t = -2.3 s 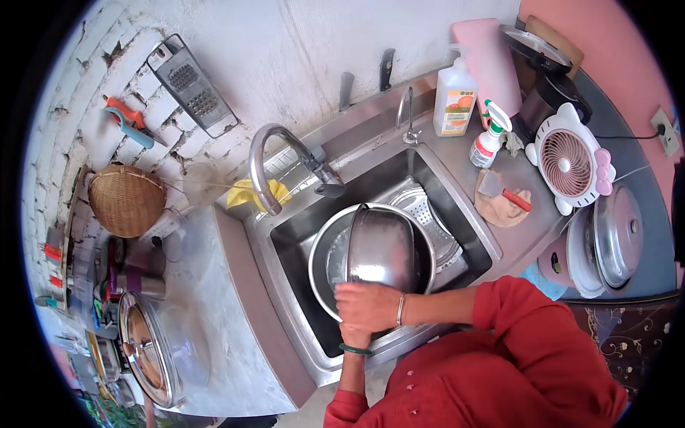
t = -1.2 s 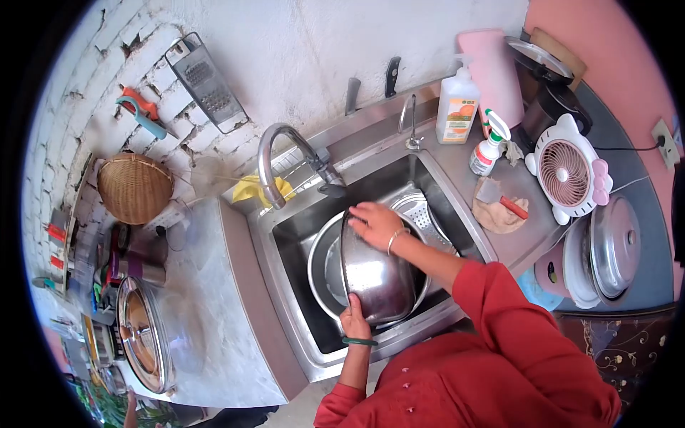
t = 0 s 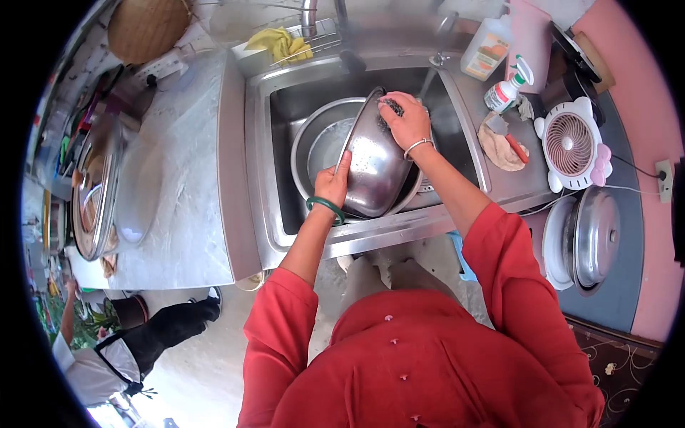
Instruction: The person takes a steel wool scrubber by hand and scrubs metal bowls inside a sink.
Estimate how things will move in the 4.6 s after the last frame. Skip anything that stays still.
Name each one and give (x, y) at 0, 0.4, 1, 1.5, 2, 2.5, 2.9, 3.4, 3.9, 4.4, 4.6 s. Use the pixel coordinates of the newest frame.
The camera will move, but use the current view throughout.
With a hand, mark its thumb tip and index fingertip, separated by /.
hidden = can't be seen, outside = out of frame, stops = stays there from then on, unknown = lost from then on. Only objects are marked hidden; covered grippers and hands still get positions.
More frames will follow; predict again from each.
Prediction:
stainless steel bowl: (375, 158) (402, 164) (388, 144) (365, 154) (354, 135) (362, 135) (355, 136) (343, 134) (336, 158) (342, 157) (343, 155)
steel wool scrubber: (390, 112) (412, 160) (392, 172) (364, 152) (335, 132) (371, 110) (390, 99) hidden hidden hidden hidden
left hand: (348, 152)/(352, 180) (390, 163)/(380, 184) (382, 159)/(375, 175) (347, 154)/(350, 178) (324, 155)/(338, 168) (314, 151)/(328, 164) (310, 149)/(326, 160) (298, 153)/(316, 162) (283, 177)/(300, 174) (289, 179)/(304, 177) (290, 180)/(306, 176)
right hand: (383, 106)/(386, 100) (410, 156)/(409, 134) (389, 175)/(390, 145) (381, 90)/(383, 88) (332, 130)/(333, 108) (337, 119)/(338, 104) (385, 101)/(385, 100) (344, 141)/(332, 125) (340, 122)/(335, 109) (364, 124)/(363, 113) (356, 147)/(352, 128)

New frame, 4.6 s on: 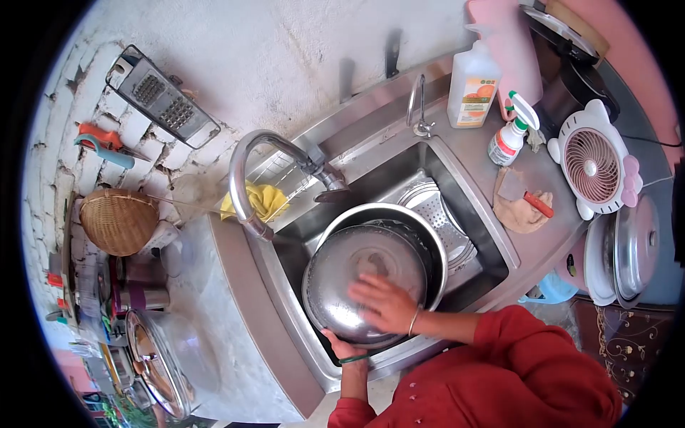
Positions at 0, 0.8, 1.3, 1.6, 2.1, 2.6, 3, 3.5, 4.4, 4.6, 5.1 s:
steel wool scrubber: hidden (410, 243) (414, 247) (421, 226) (423, 145) (449, 46) (450, 43) (456, 43) (468, 51) (467, 56) (468, 59)
left hand: (322, 330)/(336, 313) (328, 327)/(343, 311) (358, 320)/(357, 310) (353, 316)/(358, 306) (334, 323)/(337, 310) (332, 325)/(343, 333) (337, 327)/(344, 320) (338, 329)/(342, 321) (338, 326)/(344, 320) (338, 326)/(346, 320) (344, 325)/(349, 318)
right hand: (368, 301)/(358, 284) (405, 237)/(402, 230) (425, 218)/(395, 228) (440, 201)/(409, 213) (432, 126)/(422, 128) (480, 16)/(448, 30) (477, 18)/(453, 28) (483, 20)/(462, 30) (482, 19)/(461, 39) (485, 20)/(467, 38) (486, 26)/(470, 44)

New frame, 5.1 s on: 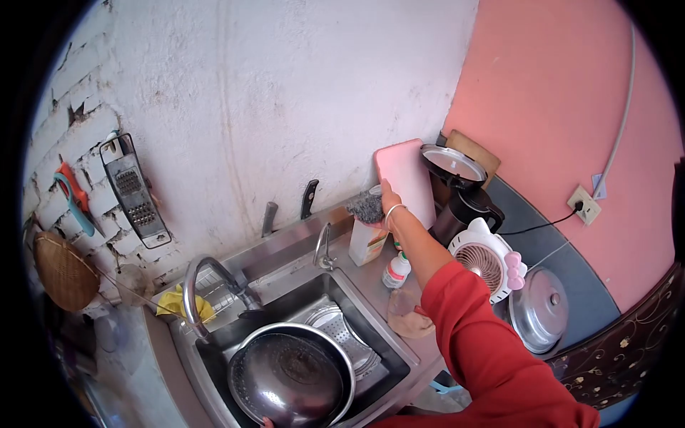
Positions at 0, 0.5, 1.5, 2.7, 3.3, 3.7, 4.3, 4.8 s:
stainless steel bowl: (285, 381) (285, 384) (280, 372) (282, 380) (295, 377) (298, 376) (283, 375) (277, 390)
steel wool scrubber: (366, 208) (366, 209) (267, 380) (268, 404) (290, 379) (289, 353) (294, 385) (271, 361)
left hand: (268, 420)/(272, 415) (267, 417)/(273, 413) (267, 392)/(282, 391) (253, 396)/(278, 400) (273, 387)/(289, 386) (282, 384)/(295, 384) (276, 386)/(288, 388) (264, 403)/(276, 403)
right hand: (384, 180)/(370, 194) (379, 186)/(357, 197) (277, 390)/(266, 381) (278, 414)/(268, 407) (291, 382)/(286, 375) (290, 358)/(292, 357) (296, 386)/(298, 385) (268, 371)/(269, 368)

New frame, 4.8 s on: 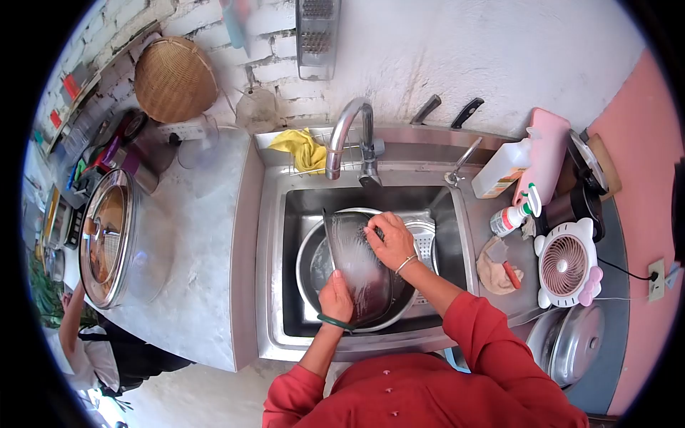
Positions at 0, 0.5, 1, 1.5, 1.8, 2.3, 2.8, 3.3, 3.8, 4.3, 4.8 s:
stainless steel bowl: (359, 266) (348, 270) (365, 269) (367, 271) (364, 261) (369, 274) (380, 271) (375, 276) (385, 274) stops
steel wool scrubber: (377, 232) (364, 220) (354, 210) (357, 210) (363, 212) (372, 217) (380, 217) (387, 218) (389, 218) (392, 221) (394, 224)
left hand: (338, 273)/(346, 280) (318, 291)/(327, 303) (331, 297)/(331, 312) (334, 297)/(334, 314) (338, 300)/(338, 305) (327, 297)/(325, 312) (338, 301)/(335, 312) (331, 291)/(331, 296) (345, 280)/(345, 299) (343, 278)/(345, 293) (354, 277)/(352, 295)
right hand: (368, 241)/(371, 238) (328, 265)/(328, 254) (355, 213)/(356, 214) (358, 216)/(354, 196) (340, 299)/(333, 284) (369, 212)/(370, 219) (355, 263)/(362, 263) (383, 205)/(382, 214) (384, 210)/(381, 216) (356, 259)/(359, 259) (375, 223)/(374, 227)

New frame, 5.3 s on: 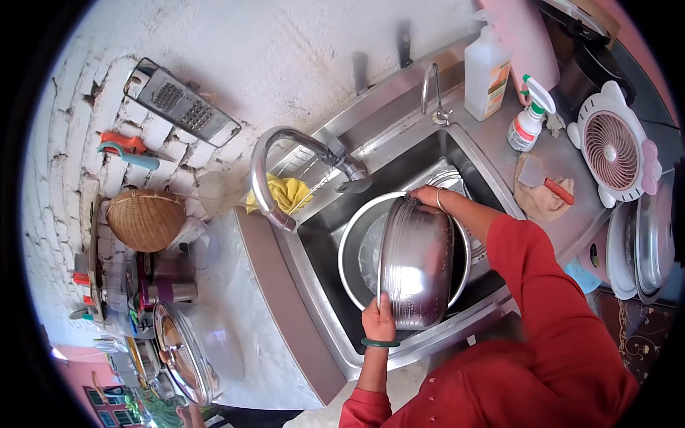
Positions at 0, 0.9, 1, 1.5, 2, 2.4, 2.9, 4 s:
stainless steel bowl: (415, 263) (372, 285) (374, 282) (382, 280) (383, 279) (384, 280) (386, 277) (393, 271)
steel wool scrubber: (412, 200) (364, 241) (389, 281) (379, 222) (395, 238) (409, 253) (412, 247) (384, 303)
left hand: (385, 293)/(390, 307) (333, 308)/(348, 300) (332, 309)/(348, 300) (336, 311)/(351, 302) (336, 309)/(350, 298) (335, 309)/(349, 299) (336, 308)/(350, 299) (344, 300)/(359, 291)
right hand: (405, 196)/(406, 197) (370, 253)/(364, 237) (385, 293)/(374, 273) (375, 228)/(373, 221) (330, 266)/(331, 258) (406, 260)/(404, 247) (409, 254)/(405, 241) (390, 319)/(377, 303)

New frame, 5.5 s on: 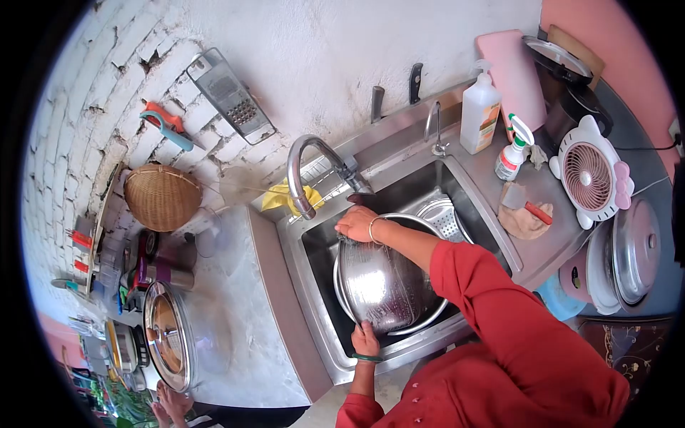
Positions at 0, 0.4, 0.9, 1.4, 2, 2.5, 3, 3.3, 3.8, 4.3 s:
stainless steel bowl: (382, 280) (387, 271) (396, 276) (401, 272) (403, 271) (400, 272) (399, 267) (398, 277) stops
steel wool scrubber: (345, 235) (369, 228) (396, 219) hidden hidden (409, 220) (395, 223) (384, 226) (393, 222) (401, 219)
left hand: (366, 321)/(370, 324) (357, 313)/(364, 305) (355, 312)/(362, 315) (356, 305)/(368, 318) (356, 299)/(368, 309) (352, 309)/(363, 323) (367, 310)/(376, 315) (363, 314)/(372, 324) (359, 290)/(364, 296) (354, 303)/(360, 314)
right hand: (336, 232)/(340, 233) (349, 310)/(346, 305) (390, 210)/(388, 214) (361, 275)/(365, 272) (359, 275)/(364, 271) (398, 212)/(395, 219) (363, 309)/(368, 302) (374, 215)/(379, 223) (358, 267)/(360, 262) (393, 209)/(393, 216)

